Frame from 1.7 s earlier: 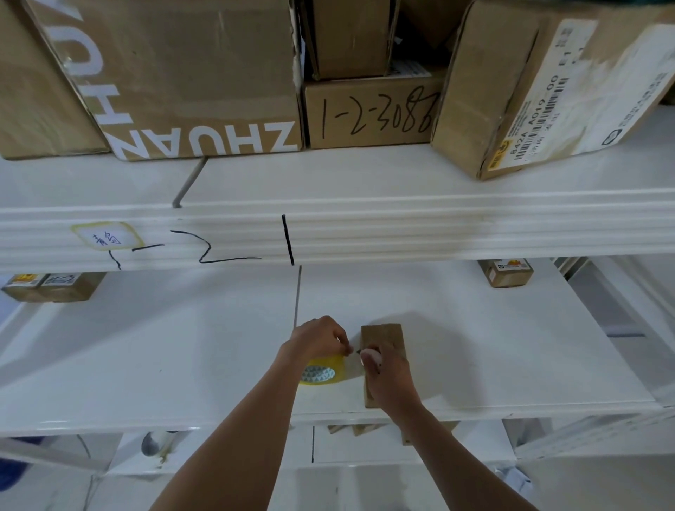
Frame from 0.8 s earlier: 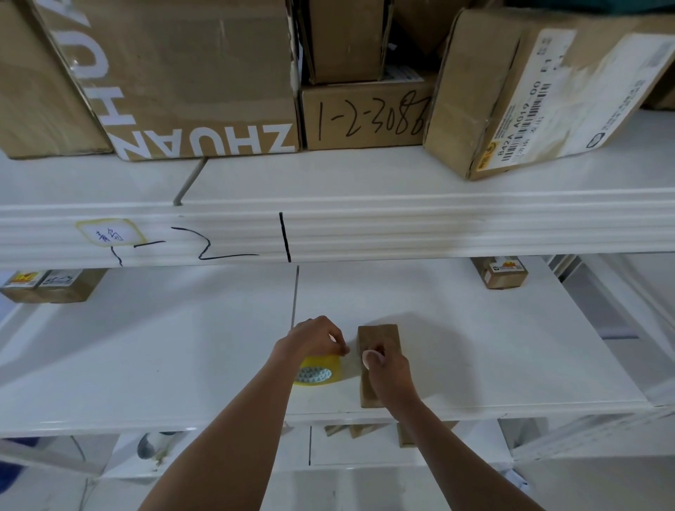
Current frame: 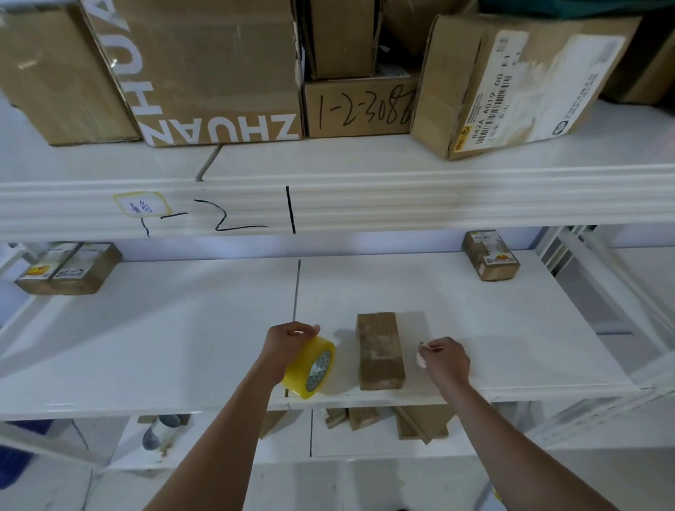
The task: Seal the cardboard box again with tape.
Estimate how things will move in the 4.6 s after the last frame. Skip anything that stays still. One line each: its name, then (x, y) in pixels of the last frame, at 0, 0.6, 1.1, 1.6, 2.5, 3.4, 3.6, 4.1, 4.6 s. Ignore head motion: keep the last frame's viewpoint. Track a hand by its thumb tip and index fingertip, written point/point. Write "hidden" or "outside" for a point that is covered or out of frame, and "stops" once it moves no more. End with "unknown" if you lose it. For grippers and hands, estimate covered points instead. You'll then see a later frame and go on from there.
yellow tape roll: (310, 367) (319, 389) (311, 422) (303, 462) (304, 449) (303, 440) (302, 440) (307, 436) (307, 436)
left hand: (321, 325)/(315, 331) (321, 351)/(324, 352) (323, 420)/(321, 383) (316, 432)/(297, 413) (312, 435)/(295, 427) (308, 425)/(297, 423) (294, 409)/(289, 420) (347, 345)/(344, 354) (367, 346)/(363, 354)
right hand: (421, 345)/(426, 347) (327, 350)/(337, 345) (325, 373)/(324, 380) (327, 398)/(312, 408) (319, 380)/(310, 383) (318, 362)/(320, 363) (312, 356)/(321, 359) (390, 333)/(405, 326) (383, 345)/(398, 354)

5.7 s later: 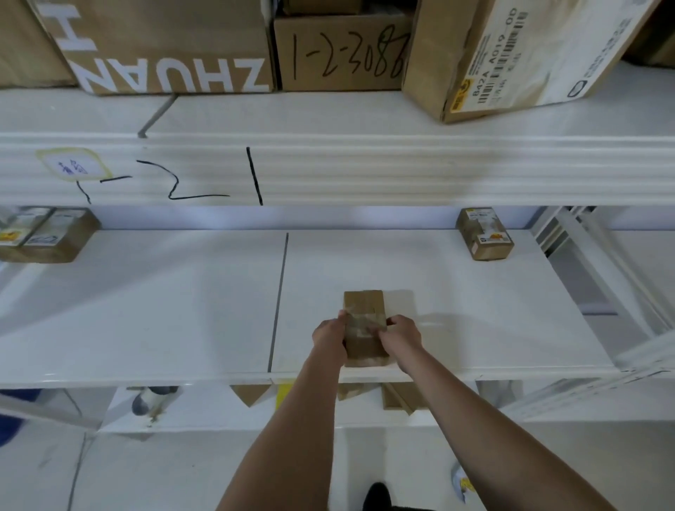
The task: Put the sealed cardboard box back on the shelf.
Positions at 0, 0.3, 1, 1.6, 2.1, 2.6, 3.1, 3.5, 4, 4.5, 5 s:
small cardboard box with shipping label: (365, 328) (367, 329) (363, 290) (352, 276) (351, 273) (357, 272) (351, 276) (354, 273) (364, 279) (363, 277) (354, 284)
left hand: (349, 310)/(349, 325) (347, 330)/(350, 334) (342, 259)/(353, 286) (335, 243)/(343, 277) (350, 260)/(351, 266) (358, 257)/(355, 261) (344, 251)/(346, 259) (344, 245)/(347, 259) (371, 272)/(366, 261) (360, 269)/(357, 257) (334, 273)/(325, 261)
right hand: (374, 325)/(381, 326) (372, 327)/(379, 330) (370, 267)/(369, 283) (356, 250)/(353, 285) (353, 255)/(355, 275) (364, 255)/(371, 269) (364, 247)/(361, 263) (356, 249)/(355, 265) (370, 264)/(365, 272) (375, 263)/(374, 256) (365, 275)/(354, 256)

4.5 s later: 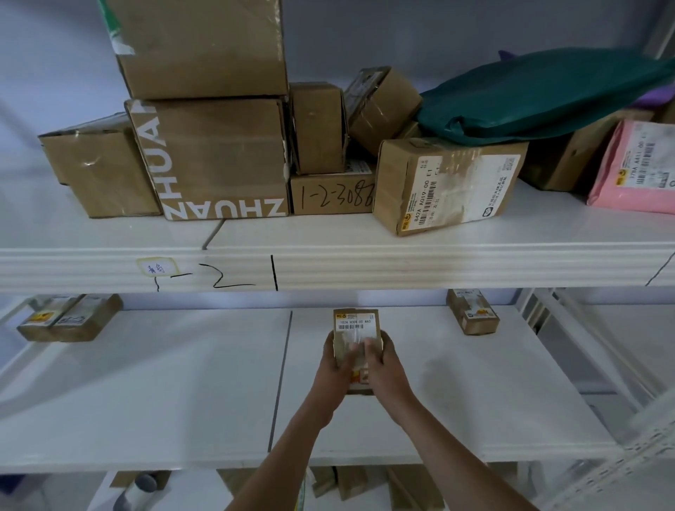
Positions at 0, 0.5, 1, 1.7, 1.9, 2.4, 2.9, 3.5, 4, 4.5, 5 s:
small cardboard box with shipping label: (358, 350) (333, 351) (291, 378) (161, 403) (136, 397) (101, 364) (98, 364) (101, 388) (101, 380) (119, 340) (133, 312)
left hand: (355, 342)/(352, 332) (331, 345)/(324, 334) (288, 380)/(278, 364) (115, 423)/(109, 414) (79, 410)/(77, 402) (56, 368)/(47, 358) (53, 369)/(47, 348) (43, 401)/(59, 368) (34, 400)/(55, 389) (63, 365)/(85, 338) (72, 342)/(92, 317)
right hand: (368, 337)/(367, 331) (358, 346)/(349, 330) (321, 375)/(311, 351) (149, 409)/(158, 382) (113, 400)/(126, 372) (83, 353)/(92, 338) (76, 352)/(82, 345) (74, 372)/(86, 381) (51, 407)/(72, 375) (80, 353)/(89, 356) (104, 340)/(110, 318)

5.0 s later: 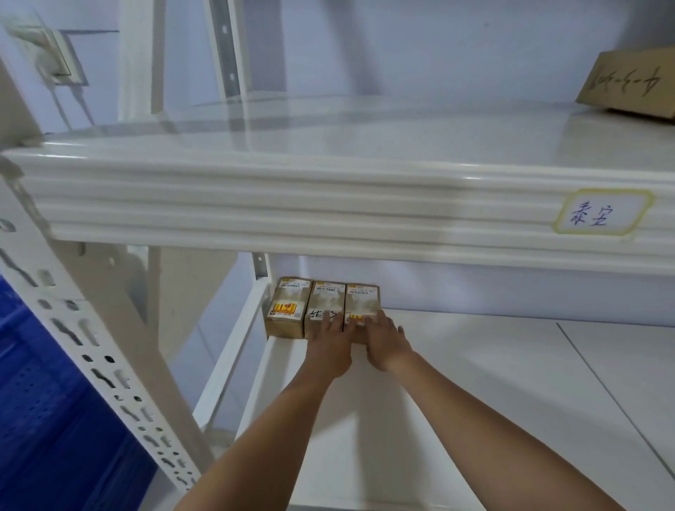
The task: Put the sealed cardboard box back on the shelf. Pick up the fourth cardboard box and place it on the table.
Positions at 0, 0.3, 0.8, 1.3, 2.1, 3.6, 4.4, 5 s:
left hand: (339, 343)/(350, 313) (350, 336)/(353, 309) (500, 364)/(486, 333) outside outside outside outside outside
right hand: (378, 344)/(367, 316) (368, 333)/(373, 302) (521, 370)/(535, 341) outside outside outside outside outside

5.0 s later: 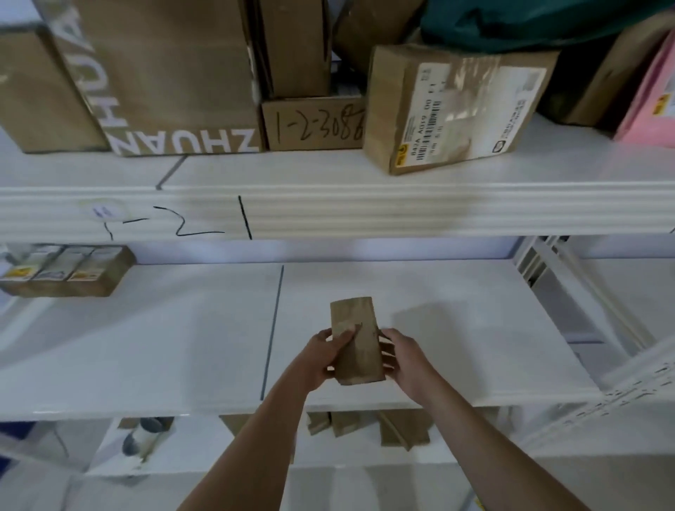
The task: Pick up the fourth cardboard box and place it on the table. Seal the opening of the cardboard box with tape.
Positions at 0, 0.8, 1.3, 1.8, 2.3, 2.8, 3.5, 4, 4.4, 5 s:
yellow tape roll: (279, 430) (279, 430) (279, 430) (279, 430) (279, 430) (277, 454) (271, 460) (276, 457) (274, 462) (244, 436)
small cardboard box with shipping label: (356, 340) (358, 364) stops
left hand: (356, 329)/(348, 334) (358, 351)/(350, 361) (354, 354)/(338, 351) (344, 340)/(334, 343) (261, 401)/(256, 409) (281, 432)/(275, 427) (281, 422)/(275, 435) (278, 423)/(281, 438) (269, 421)/(273, 445) (259, 396)/(263, 405)
right hand: (379, 331)/(364, 338) (367, 348)/(373, 362) (370, 355)/(375, 366) (372, 336)/(386, 334) (304, 380)/(305, 389) (300, 408)/(299, 413) (275, 421)/(280, 417) (281, 407)/(279, 404) (276, 403)/(269, 404) (258, 389)/(266, 390)

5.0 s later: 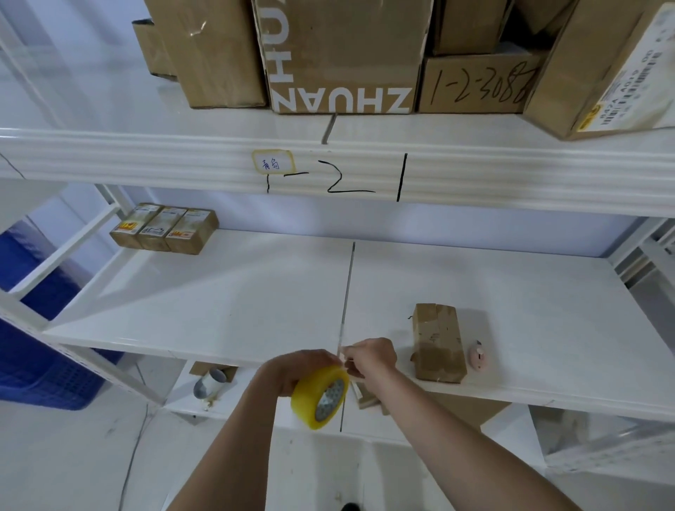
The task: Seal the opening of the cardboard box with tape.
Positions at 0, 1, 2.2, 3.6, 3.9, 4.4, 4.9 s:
yellow tape roll: (320, 396) (385, 352) (398, 335) (392, 338) stops
left hand: (341, 361)/(341, 370) (398, 333)/(383, 335) (407, 314)/(386, 322) (415, 329)/(383, 316) stops
right hand: (339, 355)/(347, 357) (435, 321)/(444, 327) (473, 323)/(475, 328) (474, 341)/(478, 349) (464, 339)/(474, 346) (459, 335)/(459, 335) (426, 333)/(450, 340)

